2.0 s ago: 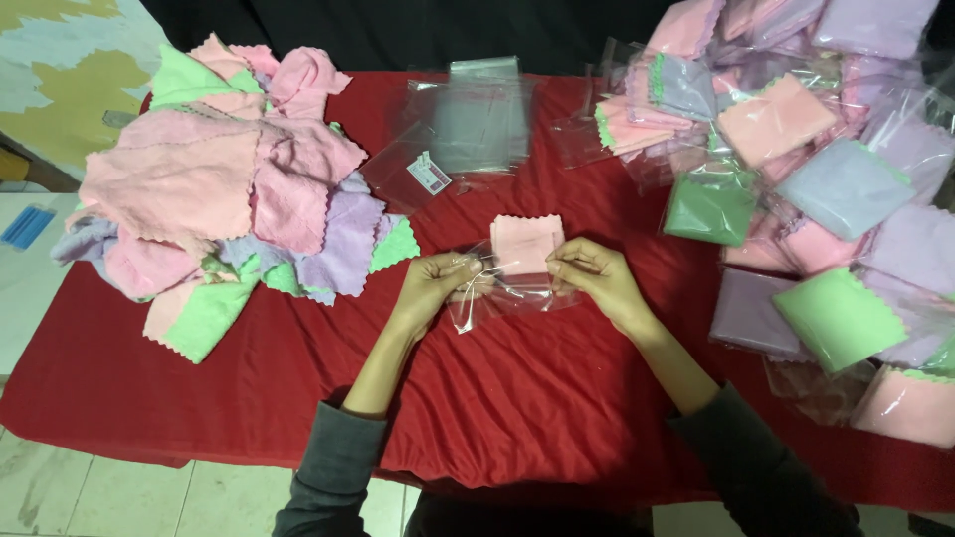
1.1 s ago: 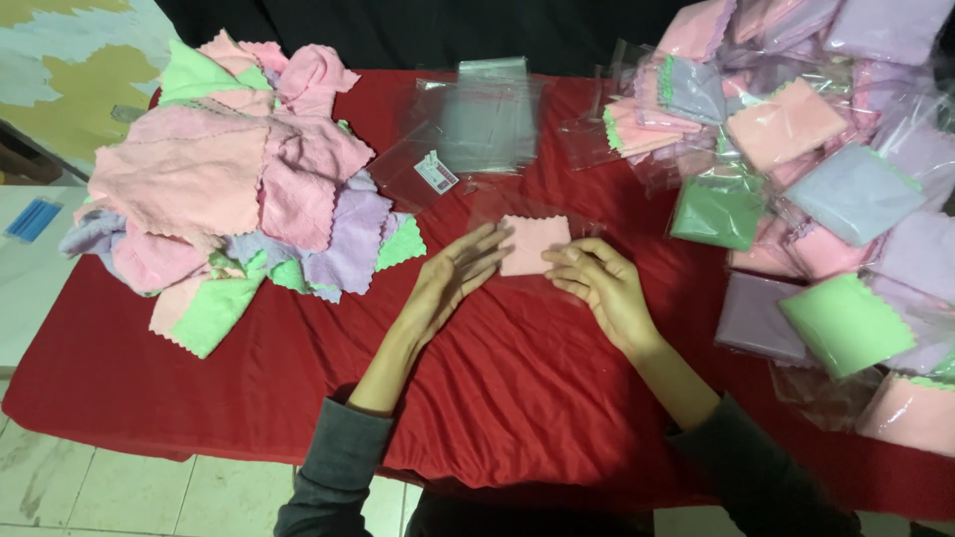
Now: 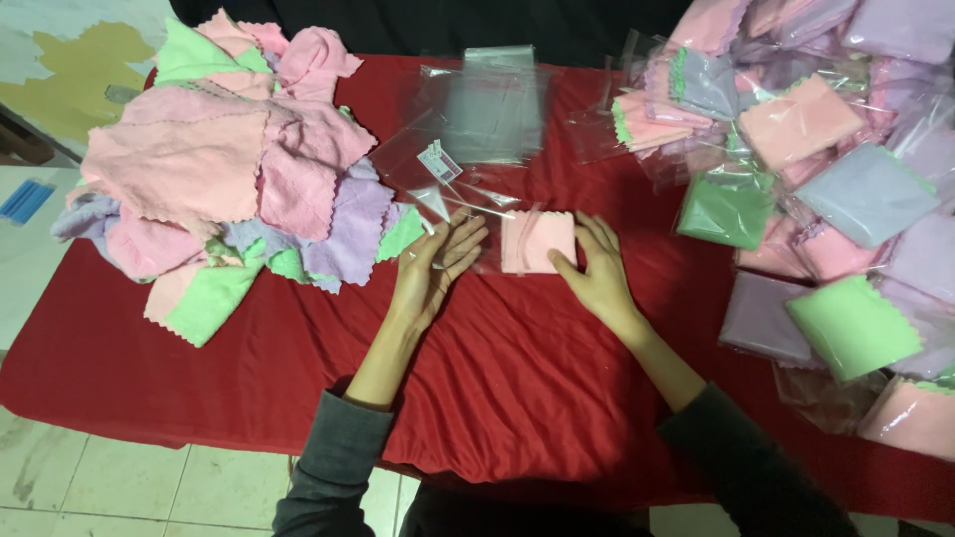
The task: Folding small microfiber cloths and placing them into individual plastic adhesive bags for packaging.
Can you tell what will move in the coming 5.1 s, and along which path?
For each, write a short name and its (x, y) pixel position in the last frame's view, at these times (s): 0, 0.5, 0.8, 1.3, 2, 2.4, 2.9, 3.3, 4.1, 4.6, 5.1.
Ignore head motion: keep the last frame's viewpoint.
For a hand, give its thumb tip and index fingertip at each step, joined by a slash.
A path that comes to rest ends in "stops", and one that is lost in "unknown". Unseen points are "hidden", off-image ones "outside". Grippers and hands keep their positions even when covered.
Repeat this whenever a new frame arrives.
folded pink microfiber cloth: (539, 242) (603, 232) (582, 247) (578, 248) (556, 256) (544, 266) (534, 280) (531, 285) (526, 293) (524, 299) (526, 303)
clear plastic adhesive bag: (470, 224) (464, 218) (472, 225) (485, 237) (481, 232) stops
left hand: (445, 225)/(467, 211) (439, 223)/(460, 209) (452, 228)/(474, 214) (474, 239)/(495, 225) (501, 270)/(487, 205) (498, 265)/(501, 227) (508, 271)/(506, 222) (508, 273)/(508, 221) (503, 281)/(507, 220) (506, 286)/(511, 224) (514, 291)/(519, 232)
right hand: (552, 254)/(565, 227) (593, 238)/(609, 225) (578, 242)/(585, 221) (574, 244)/(588, 222) (558, 257)/(574, 226) (547, 271)/(576, 227) (548, 272)/(558, 255) (544, 278)/(561, 240) (545, 273)/(542, 255) (542, 278)/(548, 259) (544, 277)/(554, 267)

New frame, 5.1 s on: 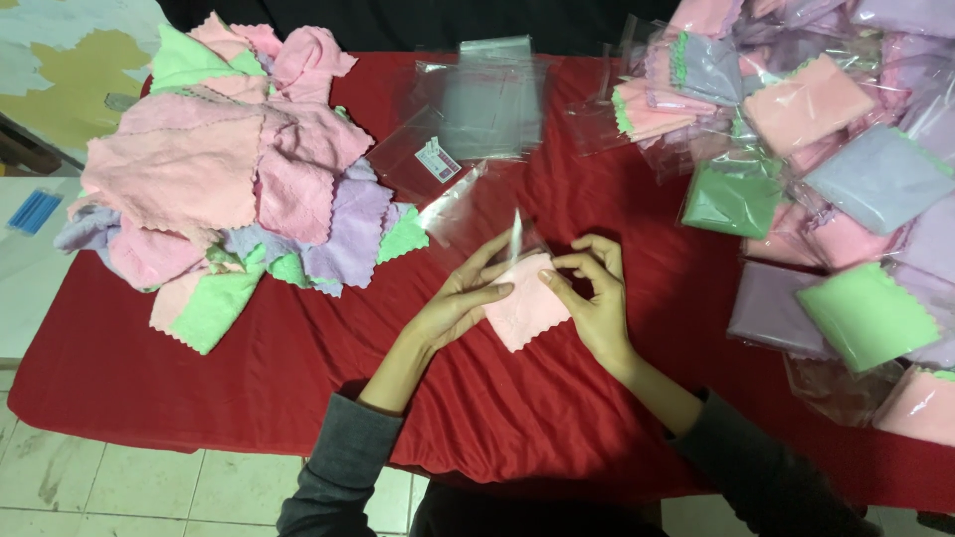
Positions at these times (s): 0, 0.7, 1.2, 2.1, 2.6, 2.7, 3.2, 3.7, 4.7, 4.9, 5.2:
folded pink microfiber cloth: (527, 301) (527, 291) (533, 254) (543, 243) (514, 260) (516, 260) (515, 257) (514, 261) (523, 259) (524, 256) (537, 247)
clear plastic adhesive bag: (480, 224) (479, 223) (481, 230) (508, 197) (482, 217) (484, 217) (490, 228) (496, 236) (524, 265) (528, 268) (556, 256)
left hand: (514, 289)/(518, 228) (514, 291)/(517, 232) (469, 257)/(515, 227) (503, 240)/(548, 231) (461, 216)/(513, 192) (470, 217)/(524, 196) (475, 219)/(513, 205) (475, 216)/(510, 194) (486, 228)/(528, 217) (492, 233)/(520, 213) (502, 241)/(511, 214)
right hand: (545, 274)/(555, 263) (547, 273)/(569, 233) (542, 282)/(531, 266) (549, 271)/(534, 254) (519, 300)/(499, 275) (520, 304)/(499, 273) (525, 300)/(501, 273) (510, 320)/(491, 279) (512, 315)/(492, 272) (520, 310)/(501, 267) (596, 249)/(567, 244)

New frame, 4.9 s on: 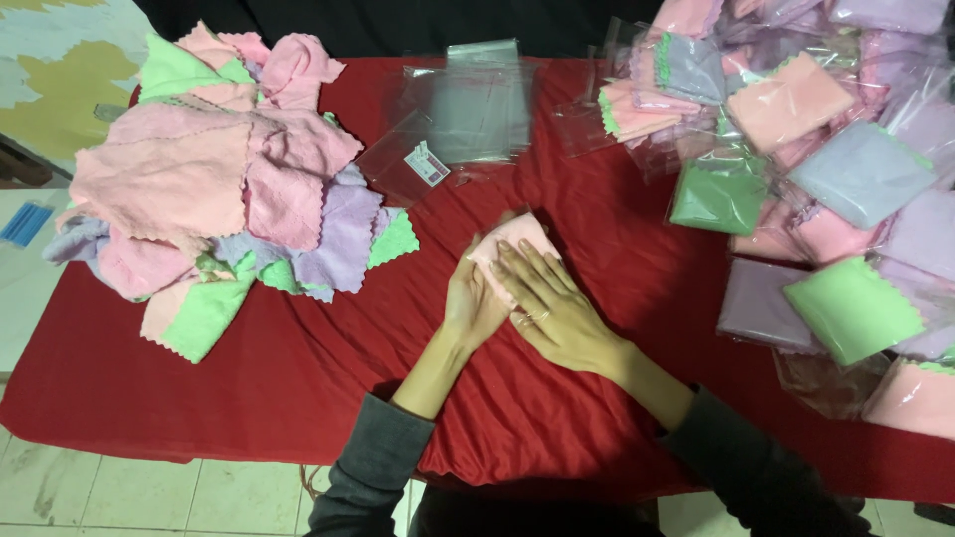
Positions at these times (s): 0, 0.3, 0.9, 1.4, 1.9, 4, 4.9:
folded pink microfiber cloth: (513, 258) (526, 249) (521, 263) (518, 261) (498, 244) hidden (871, 97)
clear plastic adhesive bag: (518, 270) (545, 258) (538, 263) (541, 262) (520, 241) hidden (888, 88)
left hand: (481, 236)/(508, 215) (491, 244)/(500, 216) (512, 258)/(503, 231) (513, 255)/(512, 238) (486, 237)/(482, 220) (393, 234)/(391, 216) (236, 213)/(219, 215)
right hand: (511, 312)/(490, 270) (585, 249)/(556, 245) (566, 268)/(547, 245) (571, 253)/(545, 240) (583, 235)/(573, 222) unknown

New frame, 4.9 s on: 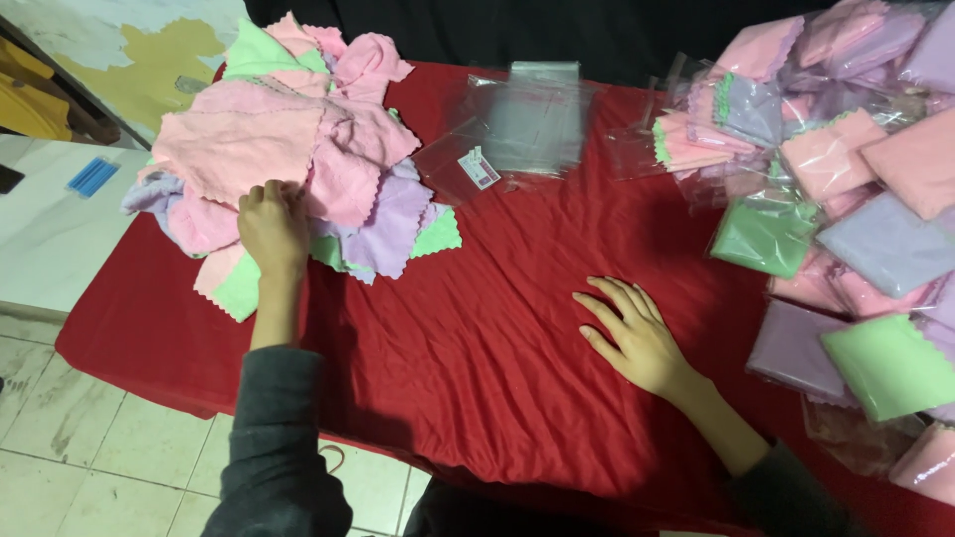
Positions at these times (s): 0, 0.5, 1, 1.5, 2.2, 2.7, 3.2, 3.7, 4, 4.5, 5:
pink and light green two-sided cloth: (236, 152) (259, 128) (541, 267) (630, 269) (591, 343) (561, 287) (564, 287) (593, 292) (605, 293) (605, 290) (598, 290)
left hand: (296, 195)/(281, 194) (258, 114)/(261, 114) (583, 229)/(587, 225) (665, 201)/(663, 200) (459, 252)/(441, 268) (471, 234)/(463, 215) (478, 228)/(477, 210) (573, 238)/(570, 215) (598, 236)/(593, 217) (559, 303)/(556, 251) (551, 327)/(542, 246)
right hand: (585, 331)/(577, 299) (586, 333)/(577, 300) (592, 330)/(596, 282) (621, 313)/(624, 296) (714, 309)/(715, 293) (648, 247)/(658, 234) (637, 262)/(641, 240) (603, 285)/(598, 269) (583, 316)/(583, 297) (588, 318)/(578, 306) (648, 285)/(666, 293)

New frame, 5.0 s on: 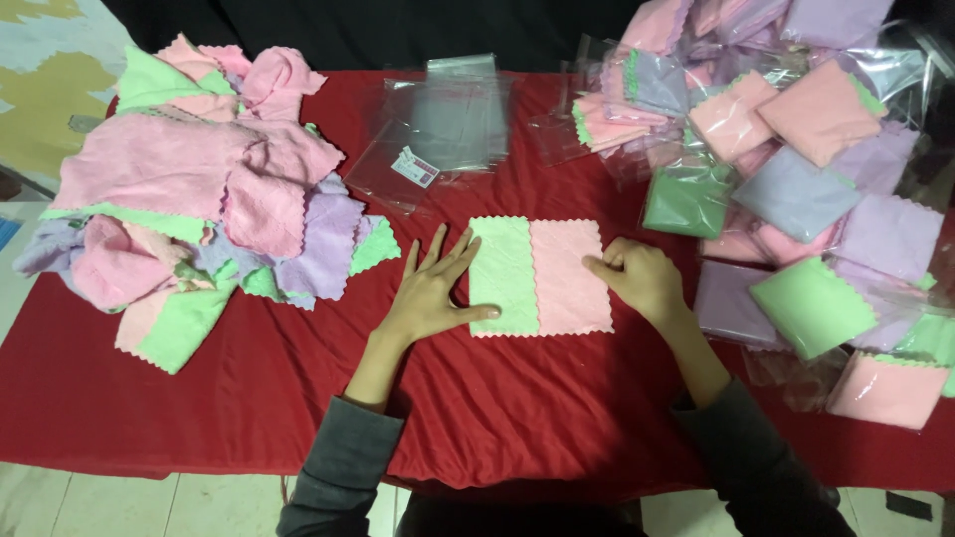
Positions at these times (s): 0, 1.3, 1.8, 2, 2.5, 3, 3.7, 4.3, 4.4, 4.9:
pink and light green two-sided cloth: (537, 276) (500, 275) (500, 273) (501, 274) (501, 253) (504, 237) stops
left hand: (499, 319)/(480, 241) (489, 301)/(486, 245) (470, 278)/(481, 251) (451, 277)/(479, 268) (474, 292)/(477, 266) (481, 238)/(471, 249) (484, 232)/(485, 208) (446, 143)/(433, 123) (440, 127)/(422, 109) (426, 97)/(422, 85)
right hand: (589, 262)/(608, 267) (528, 264)/(507, 244) (546, 307)/(525, 280) (540, 322)/(527, 297) (530, 263)/(528, 260) (526, 233)/(533, 221) (528, 243)/(539, 215) (581, 223)/(578, 199) stops

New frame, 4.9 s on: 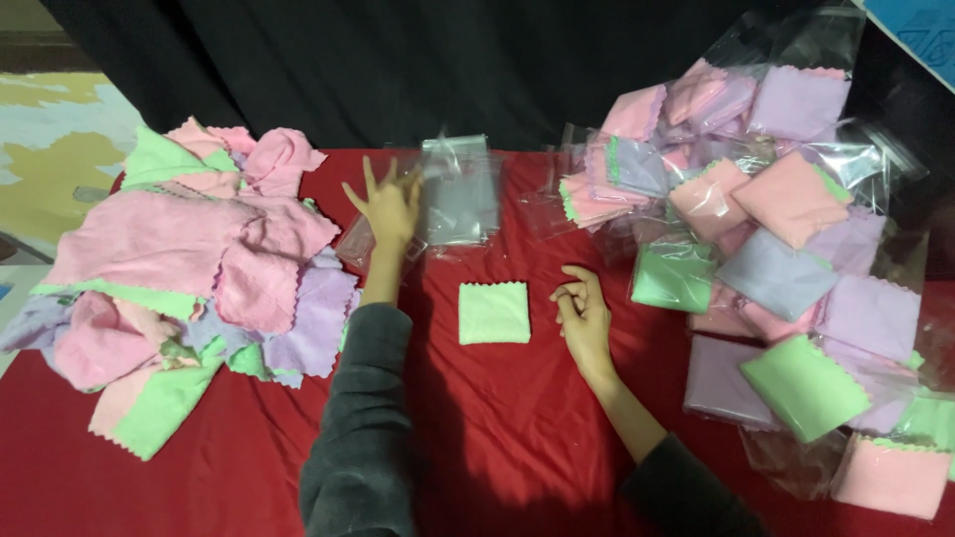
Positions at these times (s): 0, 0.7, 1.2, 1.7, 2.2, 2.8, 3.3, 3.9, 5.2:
clear plastic adhesive bag: (410, 191) (465, 352) (473, 408) (490, 342) (471, 343) (466, 344) (496, 327) (466, 332) (471, 323)
left hand: (419, 179)/(415, 168) (436, 337)/(452, 338) (435, 342)/(485, 385) (441, 345)/(447, 333) (440, 341)/(430, 311) (445, 342)/(434, 311) (442, 381)/(459, 305) (409, 323)/(427, 293) (404, 317)/(413, 316)
right hand: (565, 297)/(564, 271) (552, 310)/(551, 281) (509, 349)/(507, 338) (538, 319)/(536, 312) (519, 338)/(515, 328) (510, 346)/(508, 324) (536, 324)/(526, 315) (504, 350)/(495, 343) (513, 342)/(503, 336)

